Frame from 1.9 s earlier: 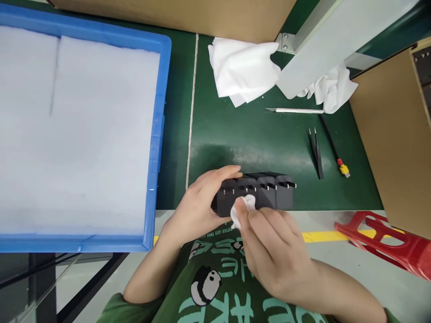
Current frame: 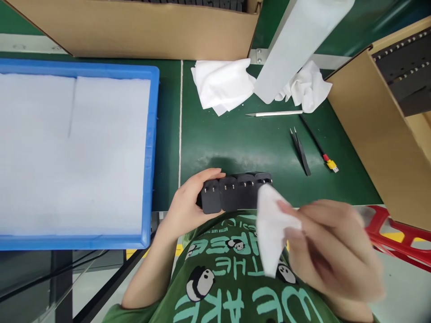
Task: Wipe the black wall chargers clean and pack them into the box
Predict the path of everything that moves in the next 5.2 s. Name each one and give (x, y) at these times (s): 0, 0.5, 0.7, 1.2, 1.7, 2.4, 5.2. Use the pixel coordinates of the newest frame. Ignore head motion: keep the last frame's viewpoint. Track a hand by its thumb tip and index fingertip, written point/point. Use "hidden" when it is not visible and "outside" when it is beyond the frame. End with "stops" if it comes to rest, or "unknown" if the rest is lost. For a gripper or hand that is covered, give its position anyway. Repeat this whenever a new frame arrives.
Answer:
small white wiping cloth: (273, 226) (224, 200) (228, 202) (209, 212) (243, 202) hidden (268, 168)
right hand: (279, 223)/(266, 212) (228, 211)/(221, 203) (227, 214)/(218, 201) (220, 238)/(202, 224) (249, 218)/(237, 218) unknown

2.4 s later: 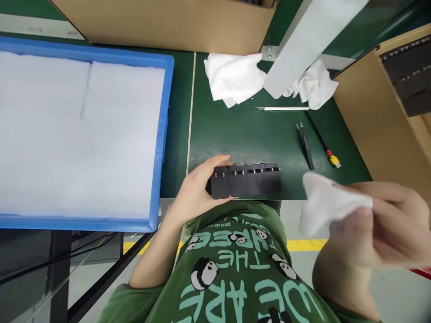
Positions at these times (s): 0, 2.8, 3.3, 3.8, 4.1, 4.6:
black tweezers: (305, 146) hidden hidden (288, 203) (286, 206) (285, 206)

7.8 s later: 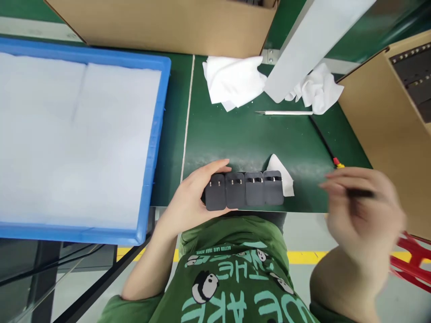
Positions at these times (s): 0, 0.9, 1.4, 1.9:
black tweezers: (357, 192) (306, 163) (317, 163) hidden
right hand: (326, 179)/(323, 190) (233, 242)/(234, 245) (317, 166)/(311, 153) unknown

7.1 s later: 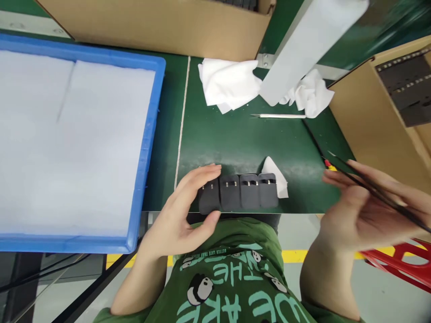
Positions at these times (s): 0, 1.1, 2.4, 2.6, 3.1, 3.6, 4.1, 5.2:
row of black wall chargers: (238, 193) (252, 189) (238, 190) stops
small white wiping cloth: (275, 175) (294, 184) outside outside outside outside outside outside
black tweezers: (377, 191) (306, 169) stops
left hand: (211, 205)/(220, 173) (246, 202)/(240, 175) unknown
right hand: (355, 185)/(377, 174) (285, 193)/(282, 179) outside outside outside outside outside/(347, 1) unknown

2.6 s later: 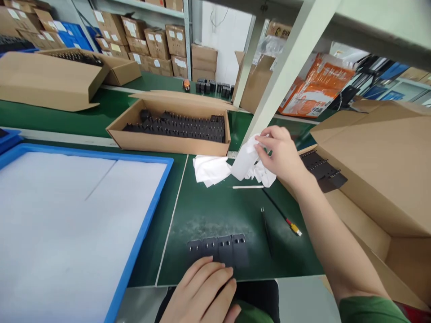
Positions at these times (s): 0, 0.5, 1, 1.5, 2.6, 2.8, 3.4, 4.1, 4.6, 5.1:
small white wiping cloth: (255, 146) (258, 142) (255, 142) (256, 142) (254, 157) (253, 161) (236, 216) (236, 219) (244, 217) (283, 225)
left hand: (232, 291)/(240, 283) (240, 290)/(244, 278) (242, 294)/(245, 282) (243, 291)/(246, 282) (240, 301)/(247, 279) (236, 291)/(248, 262) (234, 278)/(247, 262) (234, 277)/(246, 262) (237, 277)/(247, 261) (224, 277)/(219, 226)

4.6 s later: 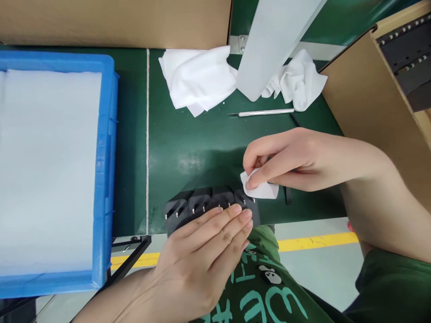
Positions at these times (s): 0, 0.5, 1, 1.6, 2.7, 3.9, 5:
row of black wall chargers: (211, 208) (216, 224) (214, 208) (209, 216) (211, 220) hidden (317, 182)
small white wiping cloth: (259, 185) (343, 205) (239, 224) (234, 236) outside hidden hidden
left hand: (237, 243)/(253, 227) (218, 251)/(202, 197) (201, 220)/(200, 191) (186, 230)/(169, 179) (200, 237)/(191, 187) unknown
right hand: (253, 179)/(244, 200) (349, 201)/(376, 203) (239, 243)/(220, 223) (248, 241)/(220, 230) (248, 302)/outside unknown

